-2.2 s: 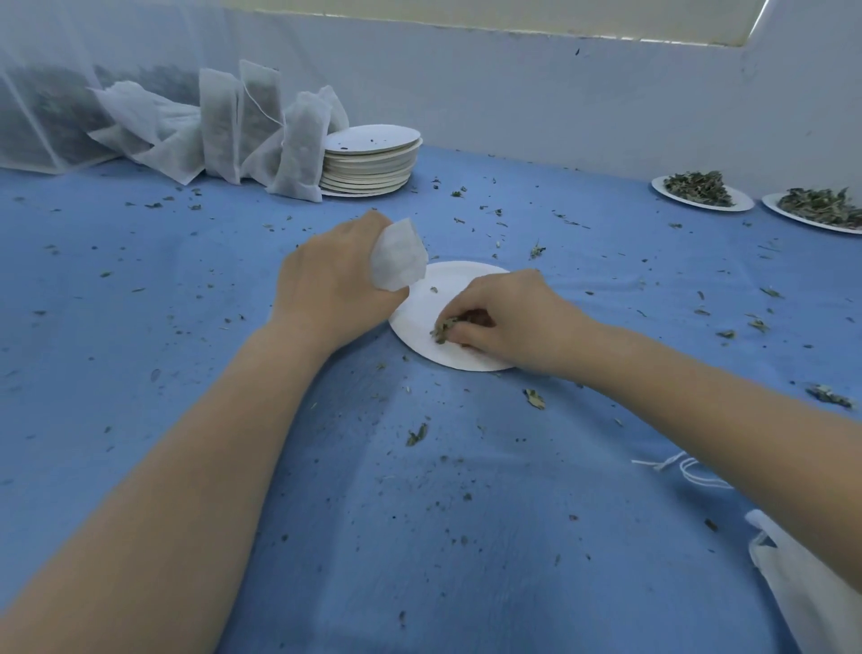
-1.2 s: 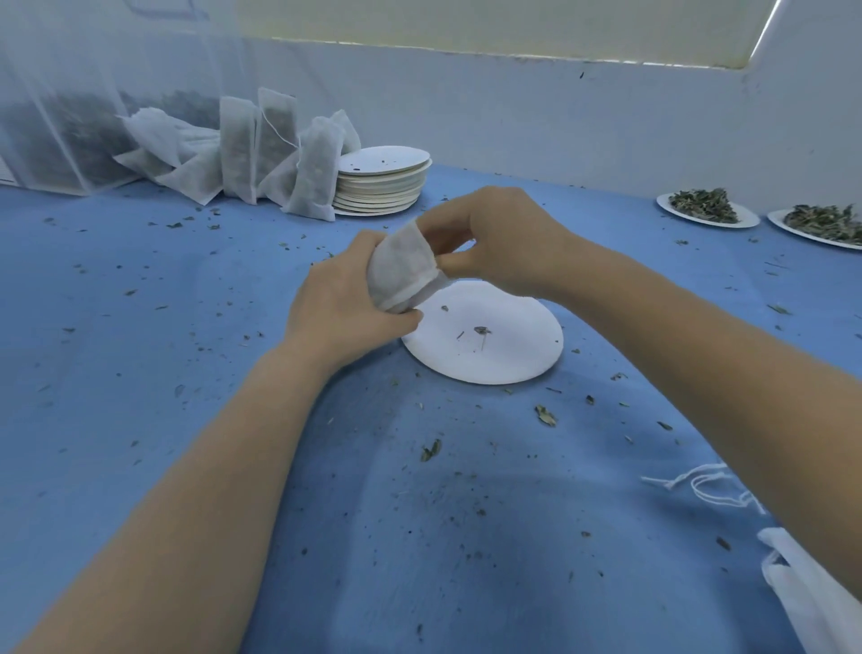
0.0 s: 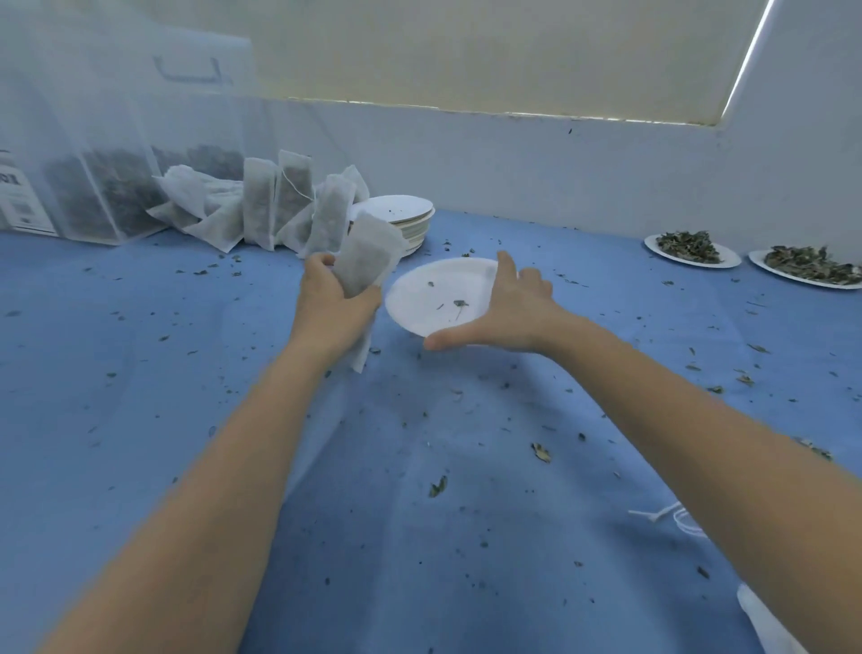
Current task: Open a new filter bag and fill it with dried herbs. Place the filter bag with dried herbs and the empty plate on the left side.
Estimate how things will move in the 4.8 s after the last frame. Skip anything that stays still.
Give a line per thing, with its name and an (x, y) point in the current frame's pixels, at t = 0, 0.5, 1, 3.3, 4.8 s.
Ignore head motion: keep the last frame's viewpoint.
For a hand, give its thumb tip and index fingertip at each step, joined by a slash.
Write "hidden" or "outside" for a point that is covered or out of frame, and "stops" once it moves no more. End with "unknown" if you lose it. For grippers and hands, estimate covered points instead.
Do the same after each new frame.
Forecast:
white filter bag: (361, 270) (305, 205) (291, 203) hidden (299, 225)
white paper plate: (451, 298) (386, 203) stops
white paper plate: (692, 252) (692, 252) (692, 252) (686, 242) (536, 375)
pile of dried herbs: (688, 245) (688, 245) (688, 245) (688, 234) (516, 357)
left hand: (373, 282)/(339, 258) (322, 212)/(294, 214) (305, 211)/(258, 196) (675, 260)/(676, 252) (650, 422)/(637, 419)
right hand: (423, 344)/(493, 248) (366, 219)/(423, 195) (365, 201)/(402, 179) (700, 269)/(716, 261) (684, 426)/(661, 435)

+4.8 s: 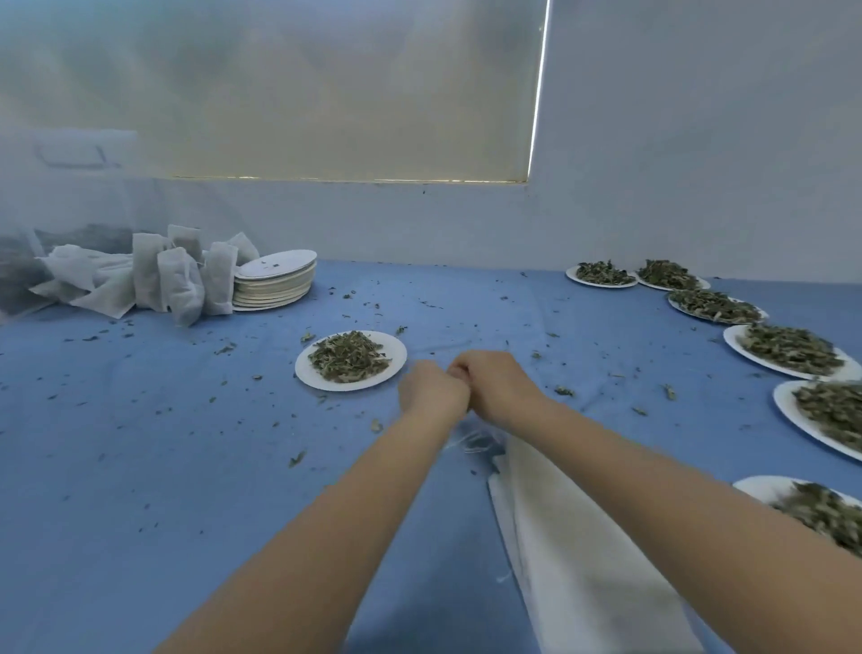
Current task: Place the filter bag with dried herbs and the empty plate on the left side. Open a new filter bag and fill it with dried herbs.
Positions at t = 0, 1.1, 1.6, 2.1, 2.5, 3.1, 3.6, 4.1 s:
white filter bag: (579, 539) (573, 503) (560, 437) (534, 403) (442, 367) (390, 339) (241, 321) (225, 358)
left hand: (446, 388)/(445, 390) (547, 413)/(547, 402) (536, 337)/(534, 341) (520, 318)/(512, 319) (430, 272)/(444, 281) (406, 274)/(419, 277) (325, 358)/(326, 292) (279, 355)/(285, 320)
right hand: (469, 387)/(459, 397) (555, 434)/(559, 418) (557, 363)/(552, 358) (517, 338)/(521, 334) (438, 305)/(460, 310) (401, 328)/(397, 328) (323, 309)/(313, 303) (341, 315)/(334, 315)

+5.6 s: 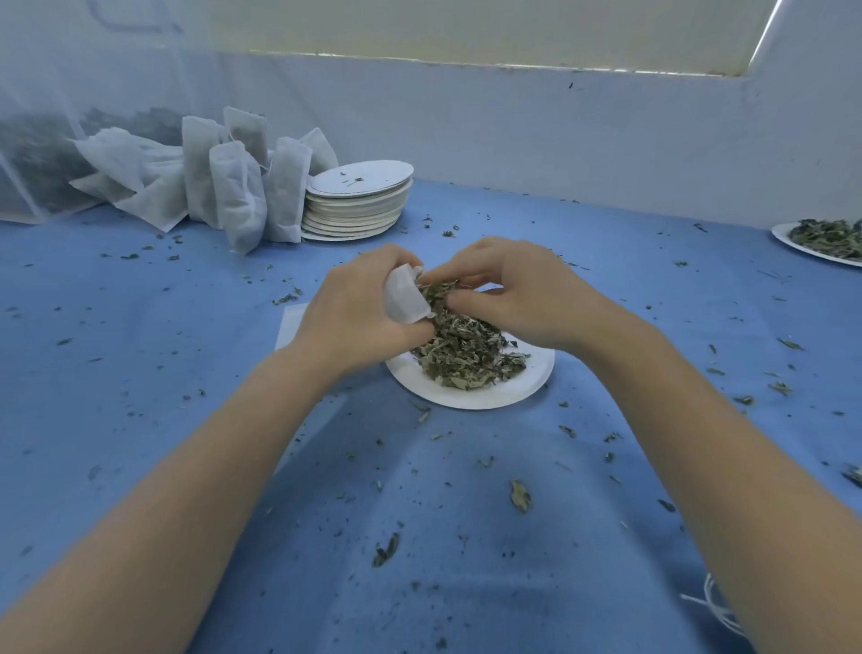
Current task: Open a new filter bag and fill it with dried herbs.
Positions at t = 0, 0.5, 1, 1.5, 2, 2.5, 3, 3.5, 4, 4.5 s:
white filter bag: (401, 297) (411, 302) (413, 280) (428, 299) (425, 287) (400, 292) (400, 295) (395, 295) (415, 308) (415, 296)
pile of dried herbs: (462, 340) (464, 355) (465, 347) (472, 357) (469, 352) (460, 347) (457, 348) (463, 339) (469, 353) (470, 355)
left hand: (425, 322)/(422, 272) (446, 324)/(430, 297) (453, 308)/(428, 245) (467, 321)/(460, 263) (423, 320)/(430, 255) (405, 325)/(396, 263) (405, 325)/(397, 267) (399, 330)/(393, 268) (421, 340)/(414, 285) (427, 326)/(418, 268)
right hand: (443, 296)/(408, 276) (429, 297)/(418, 282) (443, 286)/(443, 248) (443, 301)/(424, 309) (446, 292)/(424, 273) (438, 335)/(443, 302) (429, 329)/(435, 307) (476, 278)/(470, 280) (434, 294)/(430, 297) (427, 295)/(444, 269)

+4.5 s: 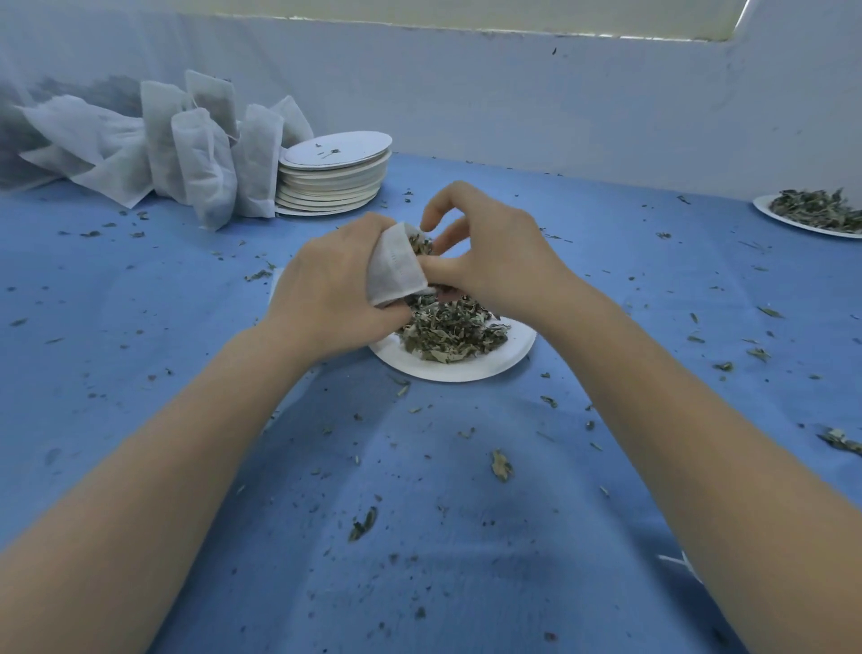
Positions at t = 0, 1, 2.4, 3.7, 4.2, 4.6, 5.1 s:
white filter bag: (392, 267) (375, 265) (392, 270) (367, 288) (371, 294) (388, 294) (382, 289)
pile of dried herbs: (450, 326) (446, 318) (447, 331) (433, 326) (431, 305) (431, 328) (430, 328)
left hand: (406, 299)/(395, 238) (390, 288)/(375, 225) (427, 299)/(403, 248) (366, 326)/(352, 259) (365, 328)/(354, 266) (390, 330)/(375, 267) (393, 318)/(373, 258)
right hand: (404, 265)/(421, 237) (452, 263)/(451, 252) (427, 276)/(378, 263) (463, 347)/(444, 322) (456, 265)/(438, 253) (408, 280)/(379, 279) (399, 288)/(369, 271)

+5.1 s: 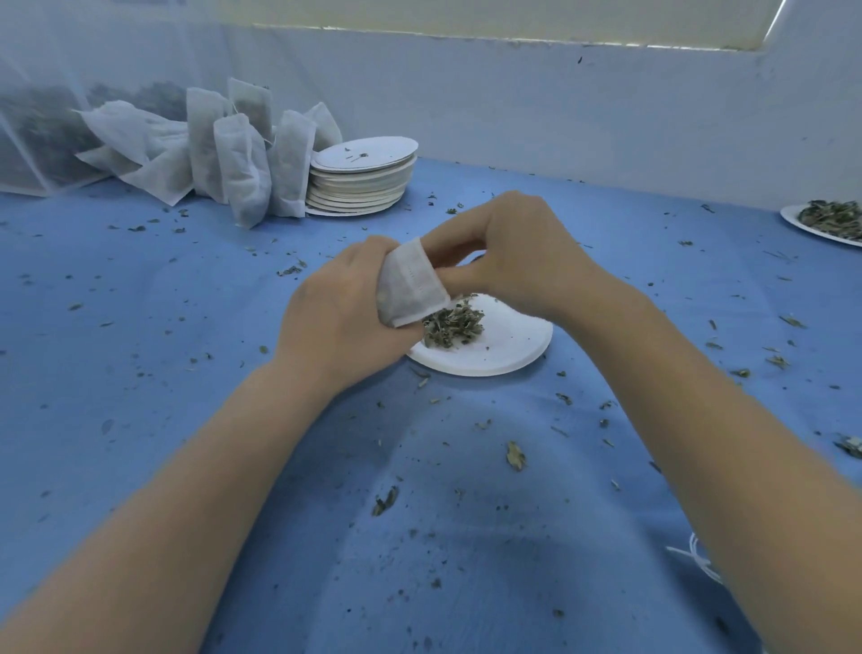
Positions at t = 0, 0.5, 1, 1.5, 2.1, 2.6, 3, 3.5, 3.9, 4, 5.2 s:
white filter bag: (407, 286) (389, 283) (376, 277) (385, 284) (404, 295) (393, 280) (386, 277) (391, 284) (395, 288) (395, 289) (402, 281)
pile of dried herbs: (451, 324) (444, 316) (444, 316) (447, 321) (445, 328) (445, 325) (440, 321) (438, 321) (460, 282) (451, 287) (443, 334)
left hand: (416, 314)/(400, 257) (388, 308)/(378, 251) (378, 302)/(359, 249) (385, 311)/(371, 258) (402, 320)/(390, 269) (422, 303)/(396, 261) (393, 302)/(374, 250) (396, 310)/(382, 257) (398, 315)/(385, 258) (398, 316)/(388, 258) (430, 299)/(402, 251)
right hand: (425, 285)/(398, 267) (456, 253)/(436, 256) (489, 283)/(432, 280) (484, 317)/(469, 318) (423, 269)/(425, 292) (395, 290)/(372, 280) (446, 324)/(437, 285) (462, 324)/(459, 331) (482, 256)/(468, 257) (473, 256)/(457, 259) (402, 286)/(380, 294)

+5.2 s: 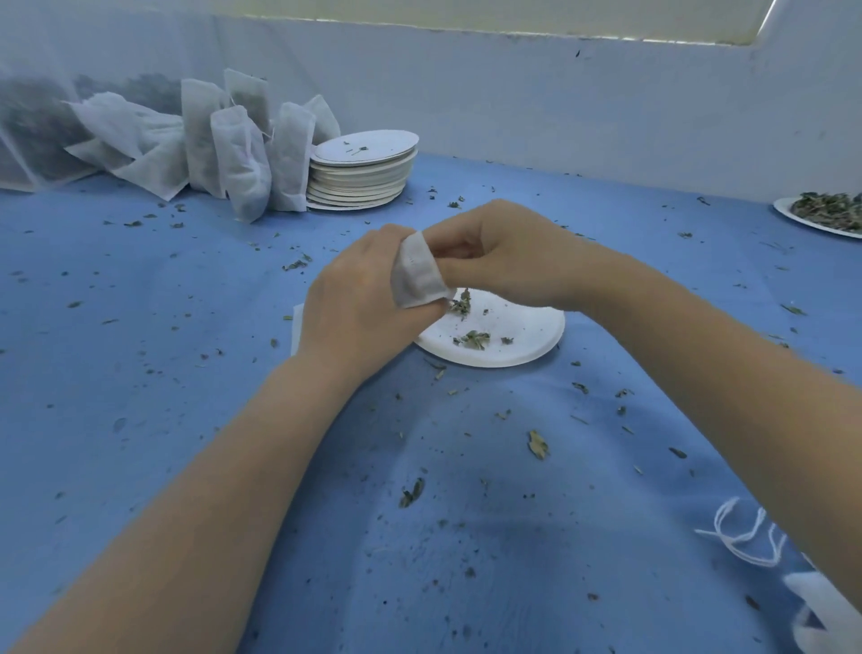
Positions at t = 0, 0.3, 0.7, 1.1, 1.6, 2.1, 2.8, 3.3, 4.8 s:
white paper plate: (486, 320) (486, 320) (486, 320) (486, 320) (486, 320) (486, 320) (486, 320) (477, 314) (341, 123)
white filter bag: (416, 272) (411, 275) (388, 261) (385, 260) (393, 269) (394, 271) (395, 271) (379, 260) (276, 148)
left hand: (445, 291)/(416, 242) (465, 293)/(423, 245) (375, 293)/(372, 236) (368, 298)/(362, 241) (378, 302)/(374, 244) (382, 307)/(376, 248) (401, 301)/(390, 249) (401, 303)/(362, 244) (282, 176)/(246, 161)
right hand: (420, 277)/(398, 285) (437, 275)/(398, 263) (427, 242)/(405, 226) (490, 295)/(432, 312) (502, 291)/(454, 297) (464, 330)/(440, 339) (412, 263)/(383, 252) (438, 352)/(514, 259) (318, 156)/(382, 128)

